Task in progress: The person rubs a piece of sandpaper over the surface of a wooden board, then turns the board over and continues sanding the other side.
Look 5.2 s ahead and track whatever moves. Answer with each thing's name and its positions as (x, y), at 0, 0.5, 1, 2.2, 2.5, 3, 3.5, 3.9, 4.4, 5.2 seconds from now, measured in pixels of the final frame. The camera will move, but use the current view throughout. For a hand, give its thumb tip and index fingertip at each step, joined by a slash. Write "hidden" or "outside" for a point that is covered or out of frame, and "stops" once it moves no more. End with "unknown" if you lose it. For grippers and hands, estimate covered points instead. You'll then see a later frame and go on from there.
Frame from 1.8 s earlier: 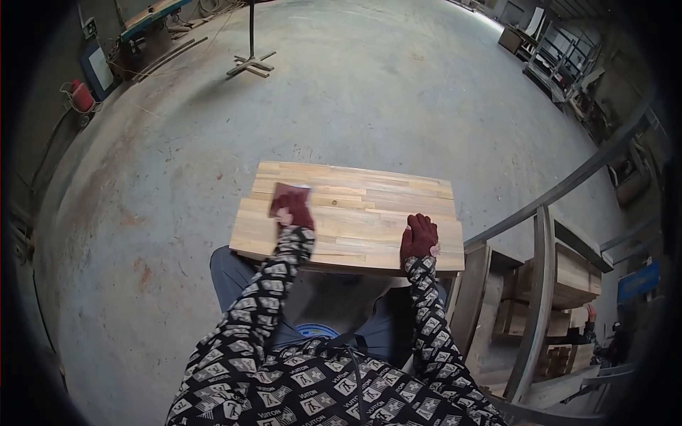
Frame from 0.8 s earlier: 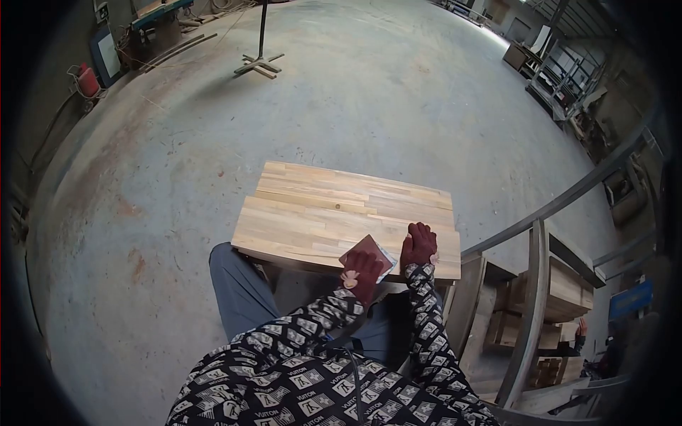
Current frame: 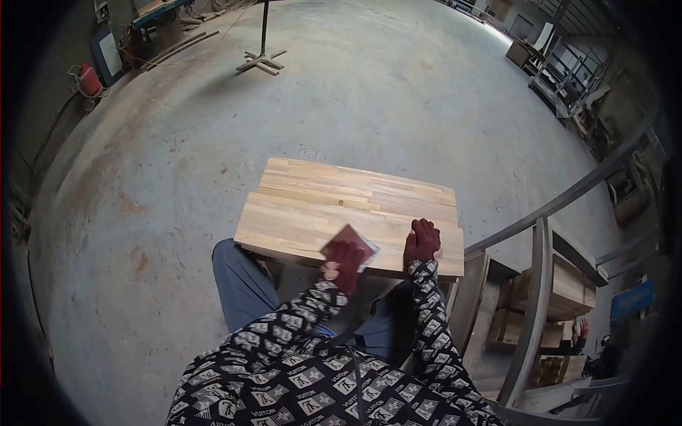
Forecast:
reddish-brown folded sandpaper: (350, 248) (344, 246) (271, 223) (360, 245) (289, 231) (328, 241) (351, 244) (283, 230) (352, 252) (328, 241)
left hand: (358, 264)/(360, 253) (357, 256)/(355, 247) (282, 228)/(280, 215) (368, 260)/(368, 251) (305, 242)/(300, 229) (337, 256)/(340, 242) (363, 254)/(361, 244) (300, 243)/(296, 229) (362, 267)/(363, 255) (338, 257)/(336, 247)

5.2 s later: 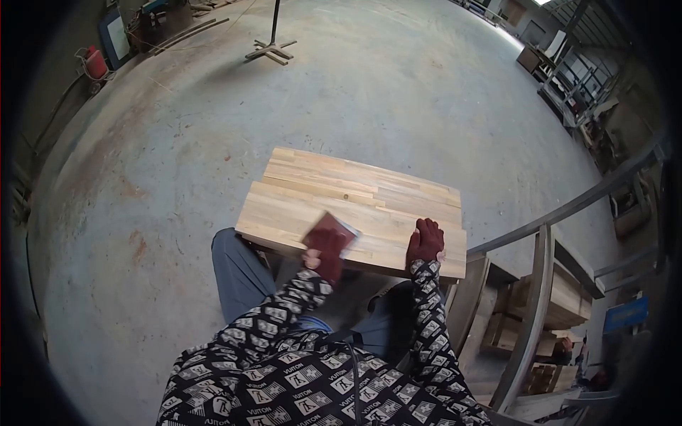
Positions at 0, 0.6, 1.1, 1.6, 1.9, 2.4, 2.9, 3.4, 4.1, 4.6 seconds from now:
reddish-brown folded sandpaper: (331, 235) (365, 252) (321, 220) (285, 215) (351, 226) (281, 213) (335, 234) (360, 235) (372, 223) (286, 195)
left hand: (340, 252)/(338, 242) (374, 265)/(375, 255) (331, 228)/(329, 218) (298, 229)/(298, 213) (357, 236)/(356, 228) (294, 222)/(292, 210) (344, 250)/(345, 238) (373, 251)/(373, 239) (380, 236)/(379, 230) (299, 201)/(297, 187)

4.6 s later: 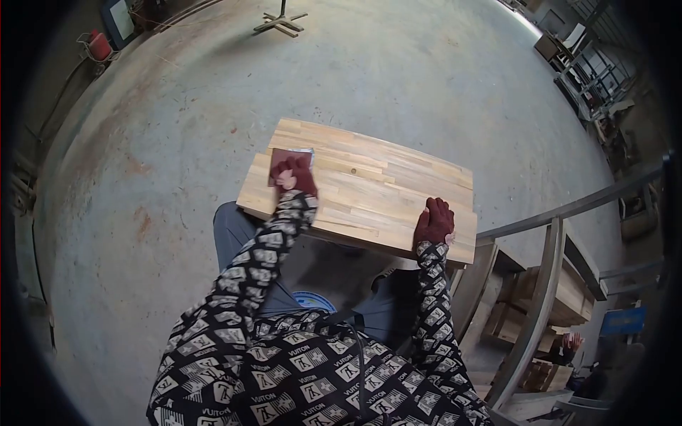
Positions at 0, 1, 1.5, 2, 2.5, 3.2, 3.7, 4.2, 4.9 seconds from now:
reddish-brown folded sandpaper: (291, 168) (379, 224) (296, 200) (381, 218) (390, 218) (395, 221) (390, 213) (311, 204) (318, 204)
left hand: (304, 174)/(302, 160) (381, 235)/(384, 224) (310, 213)/(307, 201) (391, 238)/(393, 213) (279, 170)/(260, 159) stops
right hand: (427, 212)/(430, 204) (426, 213)/(428, 202) (426, 213)/(429, 202) (394, 214)/(390, 201) (374, 224)/(373, 209) (375, 229)/(380, 216) (372, 223)/(378, 210) (304, 222)/(304, 205) (308, 223)/(311, 205)

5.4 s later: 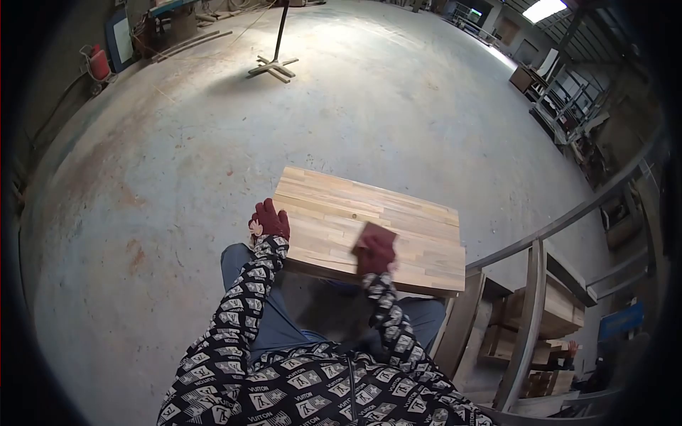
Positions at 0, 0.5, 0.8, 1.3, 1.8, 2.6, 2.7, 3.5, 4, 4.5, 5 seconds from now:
reddish-brown folded sandpaper: (374, 244) (408, 253) (355, 244) (412, 258) (360, 252) (404, 251) (415, 252) (405, 247) (394, 242) (321, 225) (379, 233)
right hand: (361, 250)/(366, 240) (389, 257)/(398, 246) (339, 255)/(348, 243) (394, 260)/(400, 252) (347, 268)/(351, 252) (386, 257)/(394, 244) (397, 255)/(406, 245) (389, 250)/(394, 242) (378, 249)/(385, 236) (313, 239)/(315, 222) (365, 243)/(371, 232)

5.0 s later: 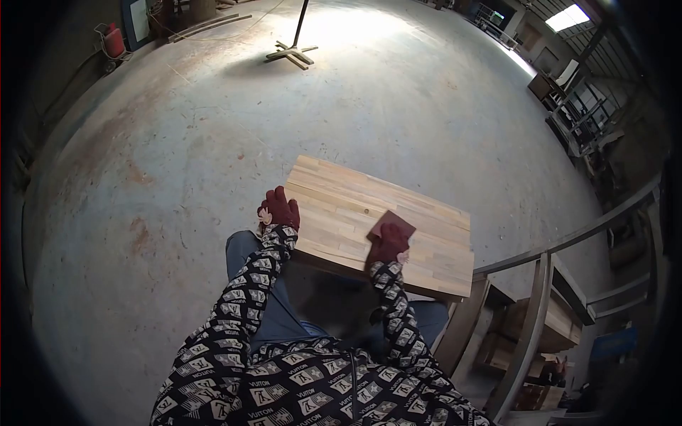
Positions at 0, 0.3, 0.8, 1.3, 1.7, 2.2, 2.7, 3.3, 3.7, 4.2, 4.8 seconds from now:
reddish-brown folded sandpaper: (390, 231) (359, 232) (349, 232) (421, 247) (348, 239) (364, 238) (412, 250) (405, 253) (339, 238) (419, 255) (420, 259)
right hand: (375, 240)/(382, 229) (346, 245)/(352, 230) (339, 247)/(344, 229) (403, 250)/(412, 240) (336, 253)/(342, 237) (349, 251)/(358, 237) (392, 253)/(403, 243) (385, 261)/(395, 247) (326, 251)/(334, 233) (397, 256)/(409, 247) (400, 263)/(410, 251)

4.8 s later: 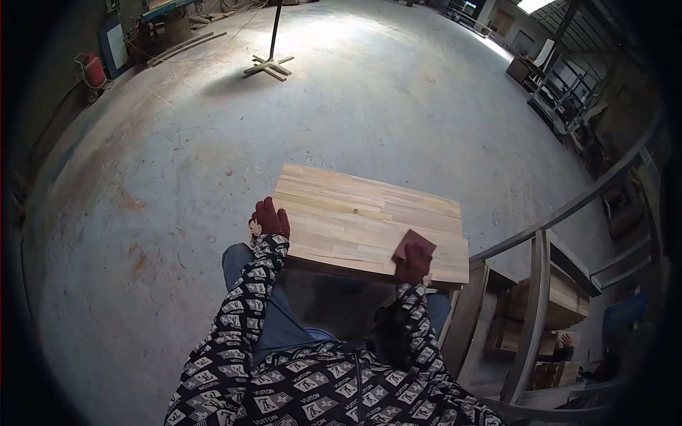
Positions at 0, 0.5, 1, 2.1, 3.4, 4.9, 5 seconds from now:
reddish-brown folded sandpaper: (413, 251) (332, 244) (365, 237) (363, 268) (317, 258) hidden hidden
right hand: (394, 258)/(403, 245) (322, 259)/(326, 242) (348, 250)/(358, 236) (347, 286)/(354, 265) (320, 261)/(331, 246) unknown

